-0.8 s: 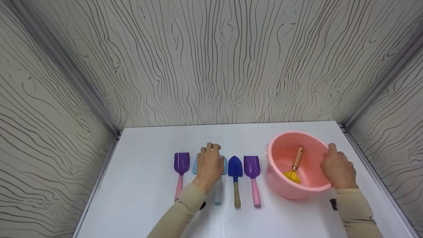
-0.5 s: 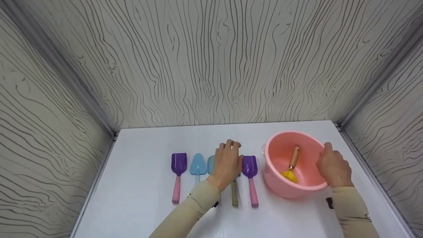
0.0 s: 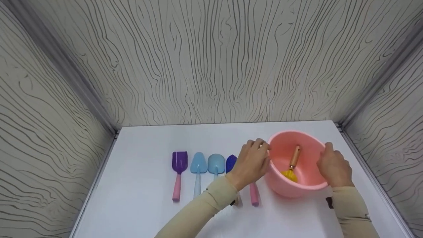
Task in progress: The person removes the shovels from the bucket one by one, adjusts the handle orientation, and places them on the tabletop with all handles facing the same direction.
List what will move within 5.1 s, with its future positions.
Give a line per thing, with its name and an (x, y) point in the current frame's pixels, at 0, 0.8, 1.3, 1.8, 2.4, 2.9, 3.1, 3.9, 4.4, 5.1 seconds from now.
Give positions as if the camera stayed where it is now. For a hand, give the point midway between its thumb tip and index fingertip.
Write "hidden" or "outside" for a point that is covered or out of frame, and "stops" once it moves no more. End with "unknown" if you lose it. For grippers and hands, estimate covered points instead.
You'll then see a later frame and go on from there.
yellow shovel with wooden handle: (292, 167) (292, 167) (292, 167) (290, 172) (289, 170) (287, 167) (287, 166) (287, 160) (283, 148) (262, 143)
left hand: (276, 159) (299, 160) (307, 164) (305, 170) (295, 173) (290, 170) (287, 170) (291, 162) (280, 152) (263, 152)

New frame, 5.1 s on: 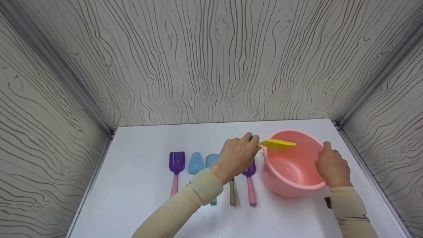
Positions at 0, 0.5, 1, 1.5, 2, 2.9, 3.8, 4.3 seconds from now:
yellow shovel with wooden handle: (260, 143) (231, 148) (200, 153) (181, 161) (166, 166) (154, 175) stops
left hand: (261, 152) (240, 157) (209, 161) (189, 168) (175, 172) (162, 180) stops

